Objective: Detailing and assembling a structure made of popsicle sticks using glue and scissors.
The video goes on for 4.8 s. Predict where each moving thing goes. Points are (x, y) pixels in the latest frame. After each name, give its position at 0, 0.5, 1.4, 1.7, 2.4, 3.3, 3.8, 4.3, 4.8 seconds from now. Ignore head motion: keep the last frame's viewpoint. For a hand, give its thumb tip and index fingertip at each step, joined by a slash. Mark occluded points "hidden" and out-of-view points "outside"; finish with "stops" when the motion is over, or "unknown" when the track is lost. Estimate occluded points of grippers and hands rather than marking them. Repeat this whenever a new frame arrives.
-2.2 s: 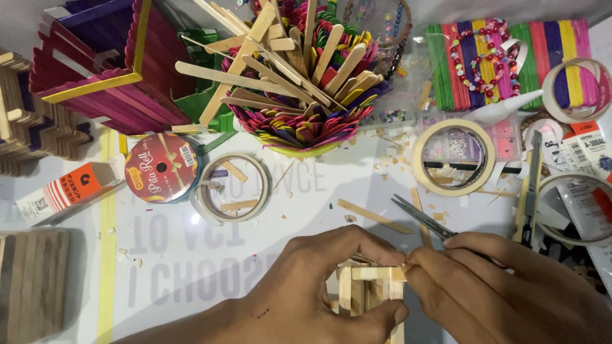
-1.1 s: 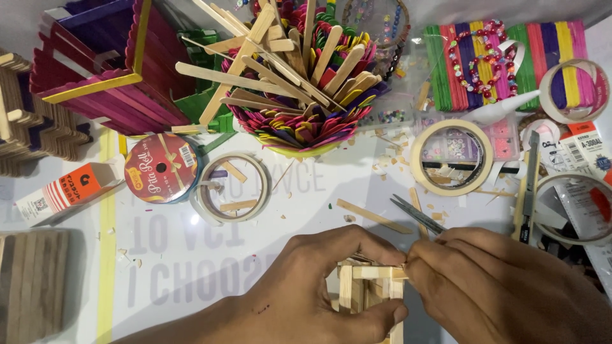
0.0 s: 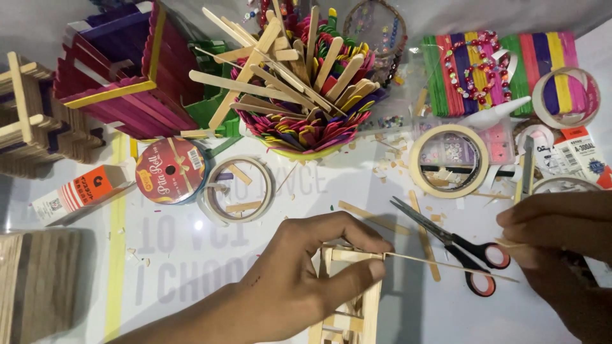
popsicle stick frame structure: (349, 301) (333, 299) (342, 223) (333, 225) (326, 218) (323, 215) (325, 230) (381, 266) (381, 266)
short cut popsicle stick: (510, 244) (492, 254) hidden hidden hidden (403, 284) (511, 278) (444, 271) (459, 277)
left hand: (383, 263)/(385, 257) (373, 253)/(381, 248) (372, 304)/(342, 305) (380, 296)/(356, 294) (364, 290)/(356, 286) (365, 280)/(352, 285) (358, 305)/(356, 302) (431, 313)/(425, 270) (428, 282)/(421, 275)
right hand: (519, 244)/(504, 232) (487, 263)/(485, 241) (555, 218)/(546, 197) (524, 260)/(513, 234) (403, 307)/(386, 291) (453, 298)/(435, 284) (539, 268)/(510, 249) (486, 288)/(466, 266) (488, 280)/(467, 262)

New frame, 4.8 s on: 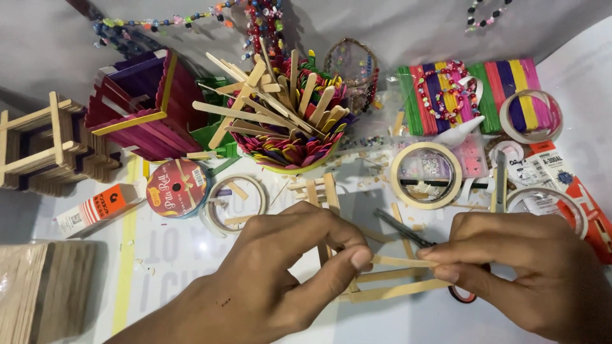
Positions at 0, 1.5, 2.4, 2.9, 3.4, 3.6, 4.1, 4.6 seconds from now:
popsicle stick frame structure: (330, 244) (330, 244) (330, 244) (328, 242) (329, 314) (320, 309) (301, 291) (301, 291)
short cut popsicle stick: (404, 261) (396, 260) (239, 316) (281, 302) (262, 276) (243, 272) hidden hidden
white glue bottle: (456, 134) (456, 134) (604, 111) (590, 164) (581, 201) (578, 213) (454, 244) (481, 254)
translucent glue bottle cap: (476, 121) (476, 121) (536, 135) hidden hidden hidden (445, 247) (438, 212)
left hand: (363, 255)/(363, 253) (344, 237)/(349, 239) (262, 262)/(261, 274) (314, 311)/(311, 301) (301, 285)/(267, 305) (284, 287)/(268, 295) (401, 251)/(403, 190) (468, 258)/(462, 217)
right hand: (439, 269)/(421, 253) (465, 282)/(455, 225) (562, 110)/(538, 101) unknown

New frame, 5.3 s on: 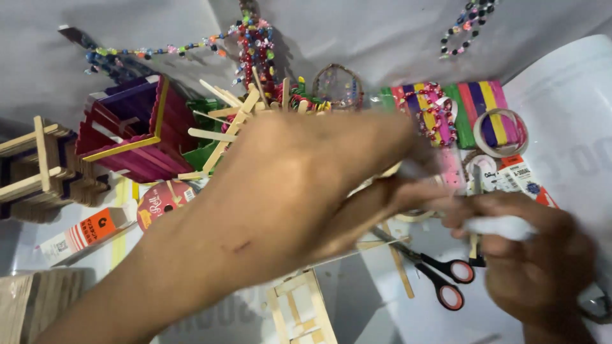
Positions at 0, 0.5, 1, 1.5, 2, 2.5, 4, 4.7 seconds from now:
popsicle stick frame structure: (301, 311) (301, 311) (301, 311) (301, 311) (309, 293) stops
white glue bottle: (502, 227) (464, 202) (410, 246) (366, 266) (344, 267) (370, 286) (369, 284) (408, 283)
translucent glue bottle cap: (413, 170) (345, 226) (321, 246) (309, 256) stops
left hand: (435, 200)/(421, 177) (313, 220)/(316, 232) (312, 220)/(317, 224) (268, 236)/(286, 235) (283, 268)/(279, 261) (284, 268)/(276, 267) (283, 267)/(272, 267) (286, 271)/(273, 264)
right hand: (489, 239)/(489, 220) (505, 240)/(472, 236) (413, 280)/(409, 259) (403, 302)/(393, 266) (409, 325)/(386, 280) outside/(402, 280) outside/(403, 281) (451, 298)/(430, 296)

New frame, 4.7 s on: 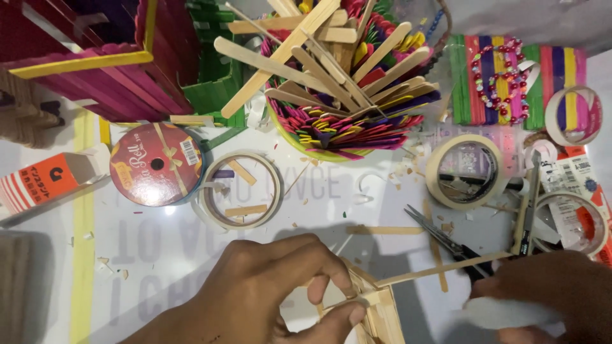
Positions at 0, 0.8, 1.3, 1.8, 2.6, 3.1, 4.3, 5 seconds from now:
popsicle stick frame structure: (368, 313) (370, 339) (370, 339) (370, 339) (371, 331) (367, 310) (374, 310) (374, 310)
short cut popsicle stick: hidden (177, 308) outside (382, 333) (454, 304) (423, 300) (423, 290) (420, 289)
white glue bottle: (502, 313) (515, 223) (522, 228) hidden hidden hidden (512, 226) (512, 226)
left hand: (363, 302)/(340, 287) (174, 298)/(228, 274) outside/(322, 307) unknown
right hand: (496, 305)/(471, 299) (509, 235)/(529, 216) (509, 249)/(531, 216) unknown

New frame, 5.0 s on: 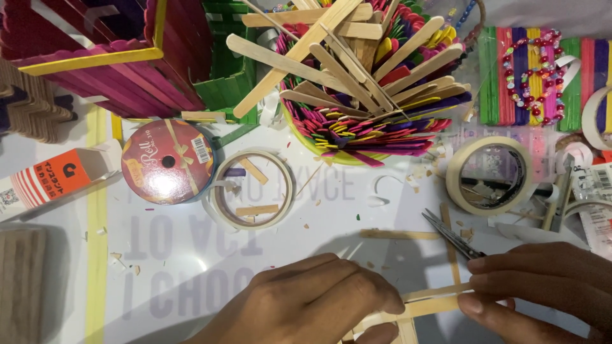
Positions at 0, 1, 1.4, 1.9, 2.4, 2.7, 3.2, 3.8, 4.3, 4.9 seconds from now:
popsicle stick frame structure: (384, 323) (382, 312) (383, 311) (384, 309) (393, 321) (377, 329) (381, 312) (377, 292) (352, 293) (320, 264)
short cut popsicle stick: (435, 306) (430, 305) (427, 309) (415, 316) (410, 316) (407, 320) (422, 339) outside outside outside
left hand: (393, 323)/(389, 310) (386, 324)/(395, 315) (389, 332)/(400, 316) (401, 330)/(395, 326) outside/(396, 335) outside/(395, 309) outside outside outside outside
right hand: (477, 329)/(453, 297) (468, 321)/(449, 294) (465, 329)/(442, 299) outside/(415, 294) (436, 333)/(409, 305) (427, 320)/(420, 299) outside/(438, 307) outside/(473, 340) outside (530, 342)/(567, 326)

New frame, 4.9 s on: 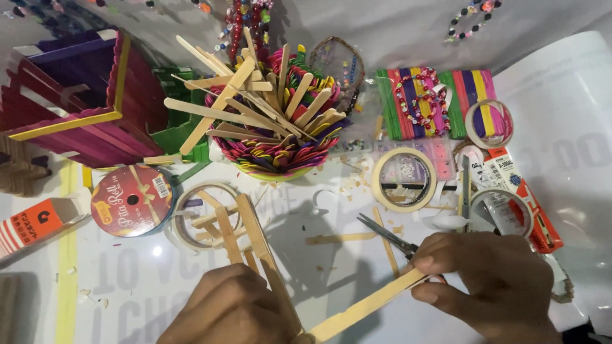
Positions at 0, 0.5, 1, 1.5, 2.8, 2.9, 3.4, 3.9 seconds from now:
popsicle stick frame structure: (263, 263) (262, 260) (265, 254) (264, 254) (287, 304) (290, 309) (266, 333) (275, 312)
short cut popsicle stick: (371, 304) (367, 311) (365, 314) (346, 318) (360, 302) (360, 299) (330, 262) (277, 206)
left hand: (311, 309)/outside (269, 323)/(285, 318) (268, 314)/(287, 322) (322, 332)/outside (299, 333)/(316, 313) (297, 332)/(320, 309) (255, 298)/(273, 272) (228, 276)/(229, 253)
right hand: (415, 290)/(429, 270) (413, 295)/(421, 278) (412, 295)/(423, 284) (348, 323)/(346, 286) (405, 306)/(406, 297) (405, 305)/(408, 296) (420, 265)/(413, 246) (437, 280)/(417, 253)

